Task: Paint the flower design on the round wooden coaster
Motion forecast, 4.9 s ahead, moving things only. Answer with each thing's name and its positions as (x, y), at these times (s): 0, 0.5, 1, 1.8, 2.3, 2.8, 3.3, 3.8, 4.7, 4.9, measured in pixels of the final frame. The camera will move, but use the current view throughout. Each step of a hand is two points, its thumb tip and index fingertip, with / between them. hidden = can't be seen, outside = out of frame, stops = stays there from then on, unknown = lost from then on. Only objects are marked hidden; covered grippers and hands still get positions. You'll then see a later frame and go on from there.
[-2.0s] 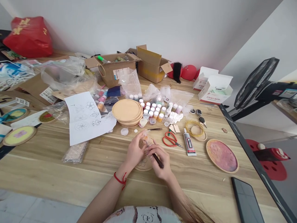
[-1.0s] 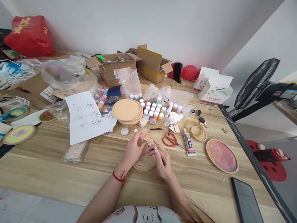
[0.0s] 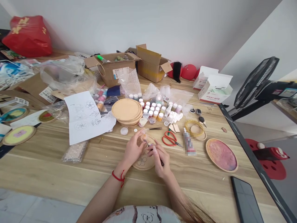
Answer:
right hand: (155, 151)/(147, 158) (156, 151)/(147, 158) (156, 151)/(147, 158) (157, 148)/(148, 153) (155, 148)/(148, 153) (157, 148)/(149, 153) (157, 148)/(149, 153) (155, 148)/(146, 153) (155, 148)/(148, 148) (157, 149)/(149, 151)

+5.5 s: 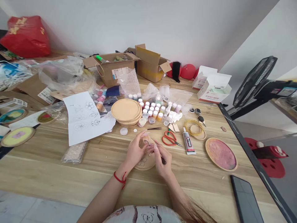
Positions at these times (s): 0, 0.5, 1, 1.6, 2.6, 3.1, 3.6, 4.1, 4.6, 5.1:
dark-handled craft spatula: (160, 154) (159, 154) (159, 154) (157, 153) (158, 154) (160, 151) (162, 148) (161, 154) (158, 155) (158, 155)
right hand: (156, 148)/(148, 153) (155, 148)/(148, 153) (156, 149)/(148, 155) (154, 149)/(148, 152) (155, 148)/(148, 150) (158, 144)/(151, 149) (162, 142)/(159, 146) (157, 148)/(150, 153) (153, 149)/(146, 153) (154, 149)/(148, 156)

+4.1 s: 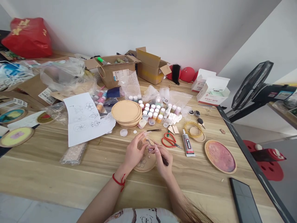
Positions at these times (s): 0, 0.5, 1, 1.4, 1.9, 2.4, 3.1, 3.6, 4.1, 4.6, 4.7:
dark-handled craft spatula: (161, 155) (158, 157) (158, 157) (155, 156) (159, 158) (157, 158) (158, 157) (156, 157) (156, 156) (151, 160) (154, 159)
left hand: (146, 144)/(144, 133) (144, 144)/(144, 133) (144, 144)/(144, 132) (145, 144)/(146, 133) (144, 144)/(144, 132) (144, 145)/(145, 133) (145, 145)/(146, 133) (143, 144)/(144, 133) (144, 144)/(145, 133) (145, 145)/(148, 135) (146, 145)/(149, 136)
right hand: (156, 149)/(150, 155) (153, 151)/(146, 154) (153, 151)/(147, 158) (151, 151)/(146, 153) (154, 150)/(148, 156) (154, 150)/(147, 154) (155, 150)/(149, 153) (151, 150)/(146, 154) (153, 150)/(149, 151) (148, 154)/(144, 155) (151, 152)/(148, 155)

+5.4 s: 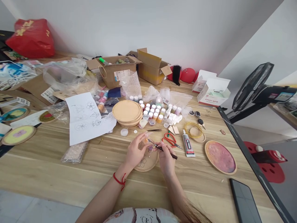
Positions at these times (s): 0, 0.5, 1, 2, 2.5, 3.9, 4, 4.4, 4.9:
dark-handled craft spatula: (163, 150) (164, 153) (157, 158) (160, 155) (164, 151) (165, 155) (163, 157) stops
right hand: (162, 144)/(159, 148) (159, 146)/(155, 150) (152, 151)/(149, 154) (158, 146)/(153, 150) (165, 143)/(159, 148) (160, 146)/(157, 149) (157, 148)/(153, 152) stops

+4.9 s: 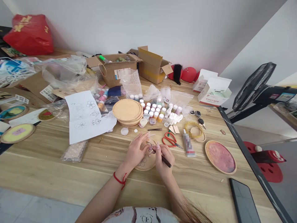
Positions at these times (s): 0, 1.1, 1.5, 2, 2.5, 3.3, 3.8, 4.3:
dark-handled craft spatula: (161, 156) (158, 159) (159, 153) (169, 128) (174, 126) (177, 136) (174, 127) (174, 129)
small clear cup of orange paint: (145, 145) (145, 145) (145, 142) (151, 128) (154, 123) (154, 116) (156, 124) (154, 120)
left hand: (149, 145)/(149, 134) (150, 145)/(149, 134) (148, 145)/(146, 132) (154, 137)/(160, 118) (158, 133)/(161, 113) (163, 121)/(160, 110) (163, 131)/(164, 120) (160, 127)/(158, 116)
right hand: (158, 148)/(152, 150) (154, 151)/(151, 153) (153, 148)/(152, 148) (158, 129)/(159, 129) (163, 127)/(162, 128) (170, 136)/(161, 129) (172, 128)/(166, 125) (169, 129)/(163, 129)

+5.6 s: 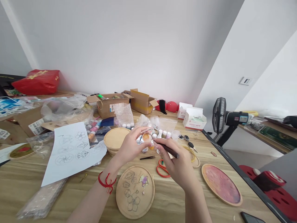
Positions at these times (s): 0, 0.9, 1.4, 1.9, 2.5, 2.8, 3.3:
right hand: (159, 148)/(154, 143) (157, 149)/(153, 148) (158, 148)/(155, 154) (159, 144)/(157, 151) (158, 142)/(156, 152) (158, 142)/(158, 152) (166, 132)/(158, 143)

